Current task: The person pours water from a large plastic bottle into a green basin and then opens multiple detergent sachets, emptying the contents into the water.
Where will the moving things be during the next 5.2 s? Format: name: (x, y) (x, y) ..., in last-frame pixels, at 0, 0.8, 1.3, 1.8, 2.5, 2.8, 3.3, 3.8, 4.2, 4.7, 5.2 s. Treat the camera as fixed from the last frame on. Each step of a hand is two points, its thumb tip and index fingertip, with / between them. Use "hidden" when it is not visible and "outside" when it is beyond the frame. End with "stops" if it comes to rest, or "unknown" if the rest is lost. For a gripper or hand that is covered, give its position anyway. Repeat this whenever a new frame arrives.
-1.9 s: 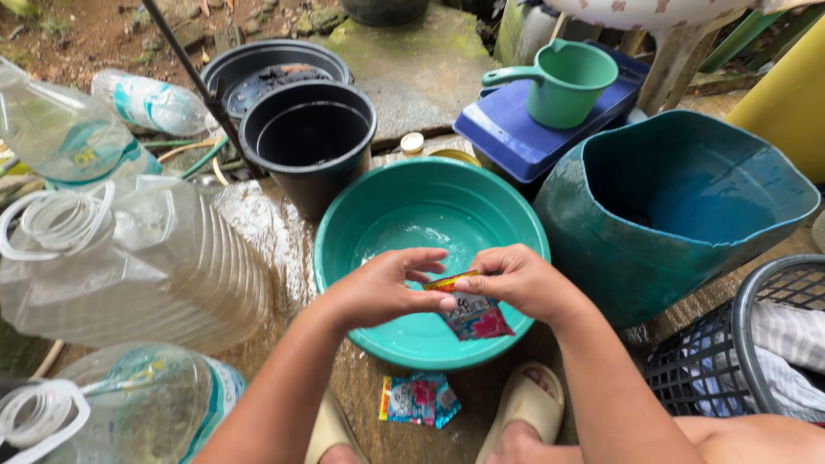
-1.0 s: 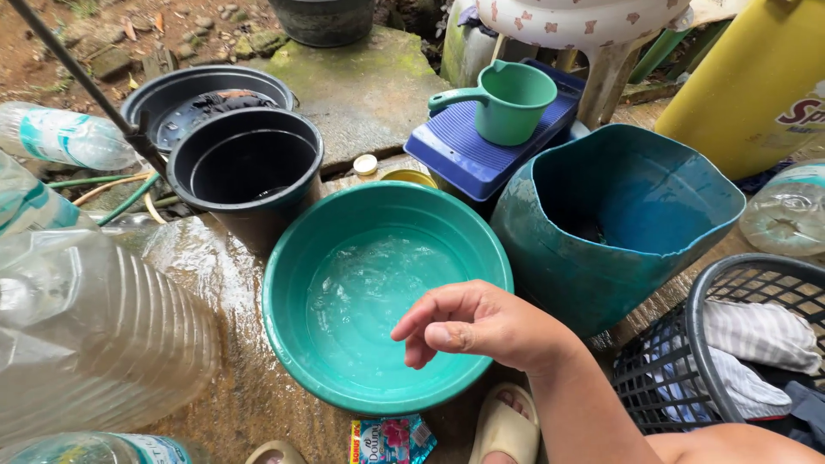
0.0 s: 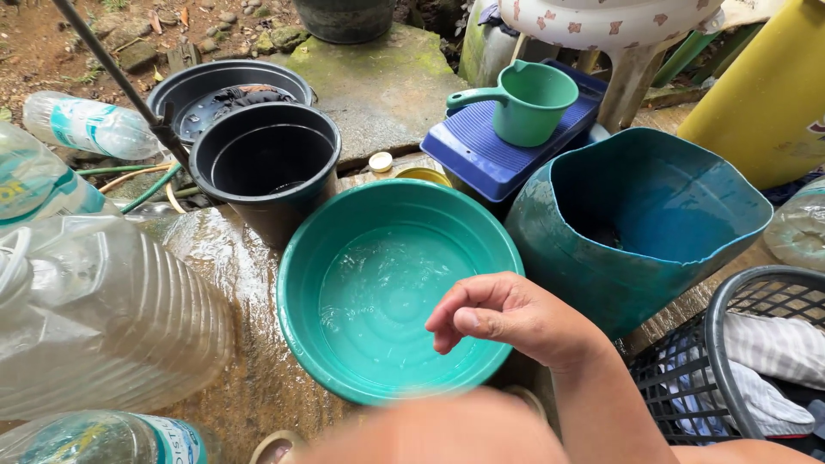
Downy sachet: hidden (422, 323) (433, 334) (436, 316) (436, 324) (442, 324) (455, 319) (407, 300) (399, 293) (410, 303) (441, 316)
left hand: outside/(497, 432) (423, 325)/(420, 325) (428, 316)/(425, 318) (433, 313)/(430, 312) (430, 323)/(431, 322) (439, 330)/(439, 330) (447, 318)/(444, 318) (405, 296)/(396, 292) (403, 293)/(397, 293) (402, 295)/(399, 291) (425, 312)/(428, 302)
right hand: (466, 316)/(437, 324) (427, 315)/(430, 324) (436, 301)/(435, 309) (441, 294)/(437, 301) (437, 300)/(435, 310) (448, 295)/(448, 307) (492, 276)/(491, 287) (420, 434)/(424, 426) (421, 453)/(412, 453) (410, 424)/(400, 422) (459, 299)/(433, 308)

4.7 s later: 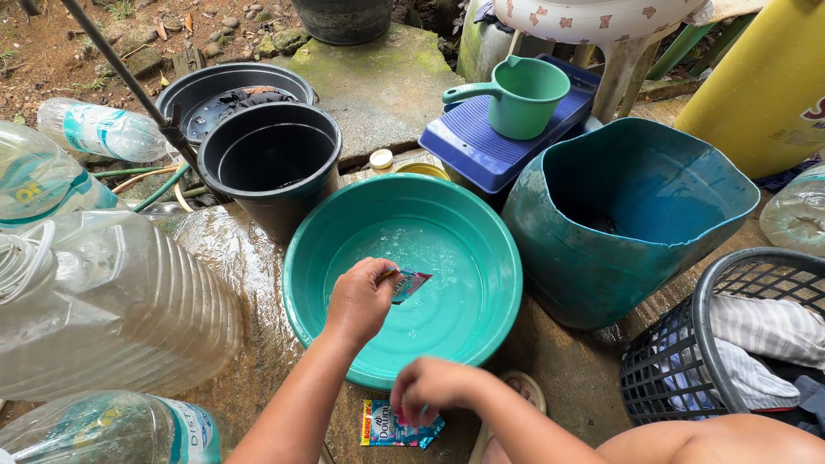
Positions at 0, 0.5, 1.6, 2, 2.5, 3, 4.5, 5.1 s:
Downy sachet: (406, 285) (436, 297) (440, 243) (445, 245) (436, 267) (418, 266) (427, 301) (421, 303)
left hand: (398, 277)/(395, 274) (420, 293)/(423, 283) (395, 279)/(392, 253) (401, 280)/(398, 255) (422, 294)/(425, 264) (418, 285)/(418, 282) (418, 295)/(408, 300) (410, 297)/(420, 289)
right hand: (408, 402)/(399, 401) (454, 282)/(429, 292) (452, 264)/(453, 232) (457, 259)/(462, 226) (449, 264)/(451, 238) (424, 291)/(419, 269) (441, 291)/(443, 294) (438, 295)/(440, 293)

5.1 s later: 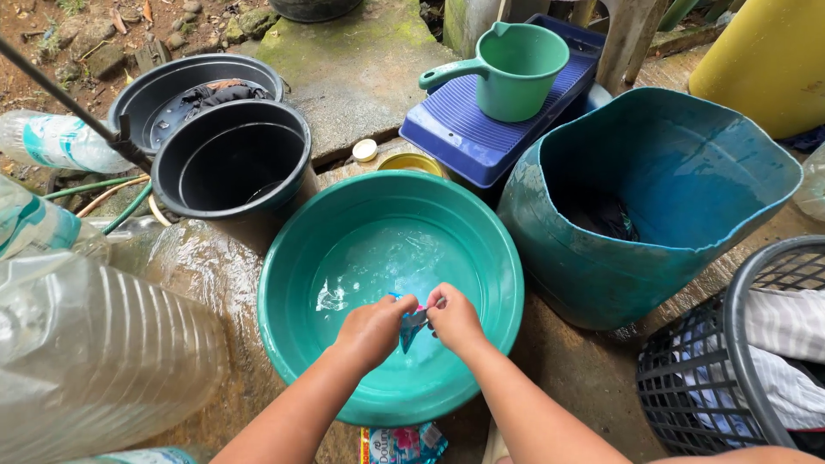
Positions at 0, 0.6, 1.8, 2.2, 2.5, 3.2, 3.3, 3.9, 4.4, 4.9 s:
Downy sachet: (410, 322) (419, 310) (395, 325) (391, 328) (393, 326) (383, 298) (399, 314) (388, 334) stops
left hand: (396, 319)/(406, 309) (416, 320)/(418, 320) (384, 312)/(396, 335) (382, 319)/(375, 332) (384, 329)/(376, 330) (362, 313)/(376, 304) (377, 320)/(387, 312) (373, 318)/(386, 314) (368, 318)/(407, 328) (373, 316)/(389, 324)
right hand: (430, 310)/(431, 307) (421, 314)/(424, 308) (423, 327)/(425, 312) (421, 326)/(424, 316) (421, 328)/(424, 320) (413, 331)/(413, 304) (407, 333)/(403, 297) (403, 349)/(404, 342) (388, 376)/(386, 353) (396, 361)/(392, 349)

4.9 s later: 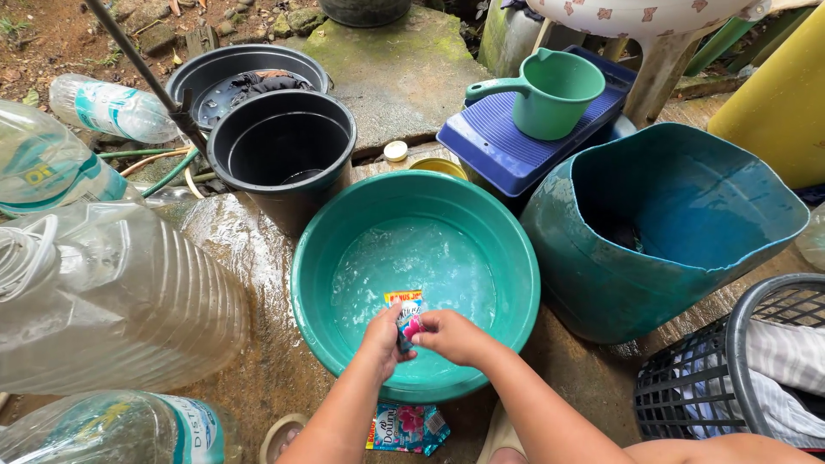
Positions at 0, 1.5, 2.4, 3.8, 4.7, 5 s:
Downy sachet: (406, 317) (396, 298) (392, 298) (435, 286) (389, 270) (379, 301)
left hand: (396, 299)/(409, 308) (405, 309)/(386, 293) (399, 315)/(393, 305) (433, 291)/(443, 271) (352, 289)/(359, 279) (353, 307)/(352, 301)
right hand: (417, 340)/(413, 330) (478, 325)/(480, 323) (479, 322)/(480, 323) (454, 281)/(428, 285) (416, 290)/(420, 287) (404, 347)/(403, 323)

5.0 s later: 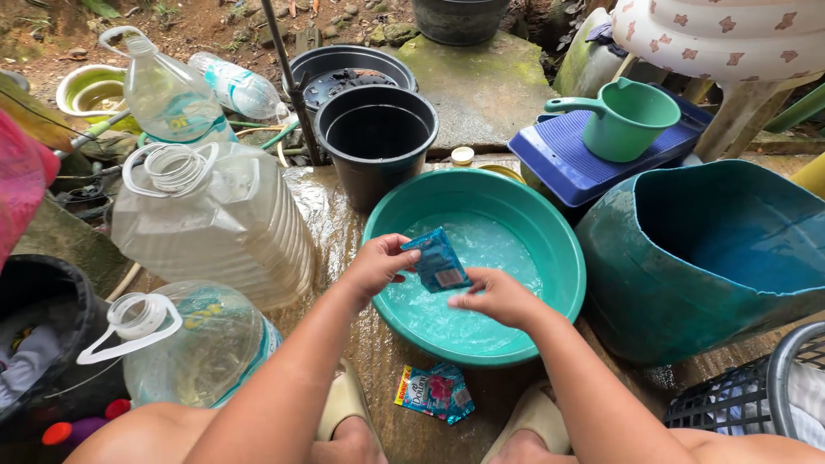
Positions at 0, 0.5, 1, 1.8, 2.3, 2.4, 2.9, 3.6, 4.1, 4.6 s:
Downy sachet: (436, 262) (408, 413) (446, 384) stops
Downy sachet: (424, 391) (424, 391) (424, 391) (424, 391) (424, 391) (424, 391) (424, 391) (424, 391) (421, 402) (419, 414)
left hand: (418, 255)/(416, 253) (408, 389)/(415, 391) (454, 291)/(441, 296) (407, 237)/(409, 221) (406, 239)/(406, 223) (409, 251)/(407, 237) (459, 228)/(465, 230) (467, 380)/(460, 378) (407, 397)/(419, 359) (438, 409)/(423, 390)
right hand: (455, 298)/(455, 281) (473, 342)/(484, 337) (469, 318)/(479, 310) (429, 260)/(441, 241) (486, 280)/(497, 273) (470, 282)/(476, 284) (453, 207)/(456, 205) (478, 354)/(483, 334) (470, 364)/(477, 345) (469, 364)/(476, 345)

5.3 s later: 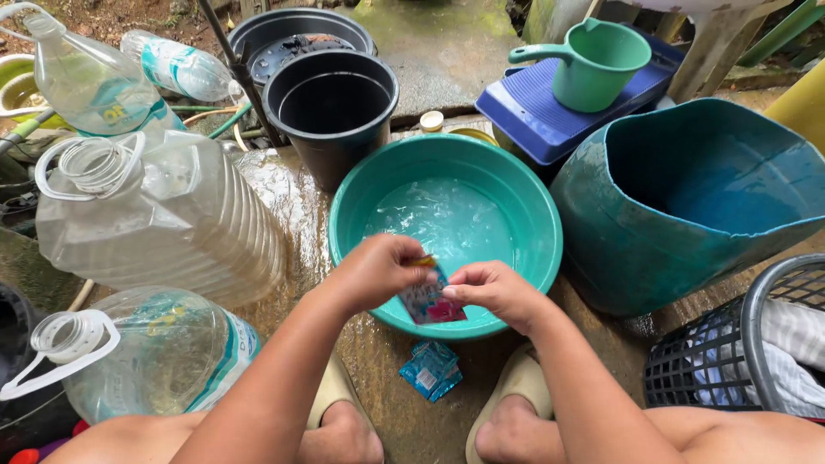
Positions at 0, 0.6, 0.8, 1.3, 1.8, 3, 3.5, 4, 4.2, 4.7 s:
Downy sachet: (431, 294) hidden hidden hidden (488, 292) (455, 262) (433, 246) (426, 238) (456, 258) (465, 187)
left hand: (432, 284)/(429, 274) (512, 343)/(542, 334) (515, 360)/(541, 354) (513, 380)/(530, 375) (478, 292)/(482, 283) (452, 261)/(453, 260) (430, 240)/(431, 235) (414, 227)/(417, 225) (442, 241)/(448, 239) (418, 206)/(429, 165)
right hand: (452, 296)/(446, 295) (586, 345)/(574, 343) (560, 340)/(562, 342) (550, 351)/(559, 355) (502, 296)/(515, 299) (471, 238)/(469, 249) (487, 274)/(486, 279) (457, 307)/(447, 314) (483, 238)/(448, 261) (486, 185)/(485, 177)

